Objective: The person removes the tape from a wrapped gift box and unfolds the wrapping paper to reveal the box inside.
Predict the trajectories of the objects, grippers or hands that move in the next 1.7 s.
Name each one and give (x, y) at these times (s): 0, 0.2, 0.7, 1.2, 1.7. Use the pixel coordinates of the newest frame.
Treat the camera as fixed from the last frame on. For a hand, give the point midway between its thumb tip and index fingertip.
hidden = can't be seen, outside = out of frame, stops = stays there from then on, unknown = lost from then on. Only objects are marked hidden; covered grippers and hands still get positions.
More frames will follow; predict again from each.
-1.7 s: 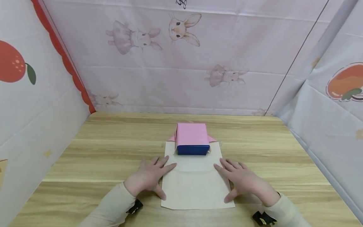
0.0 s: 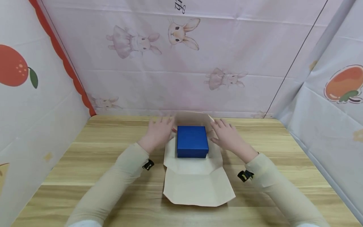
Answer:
right hand: (208, 131) (206, 125) (206, 123) (201, 122) unknown

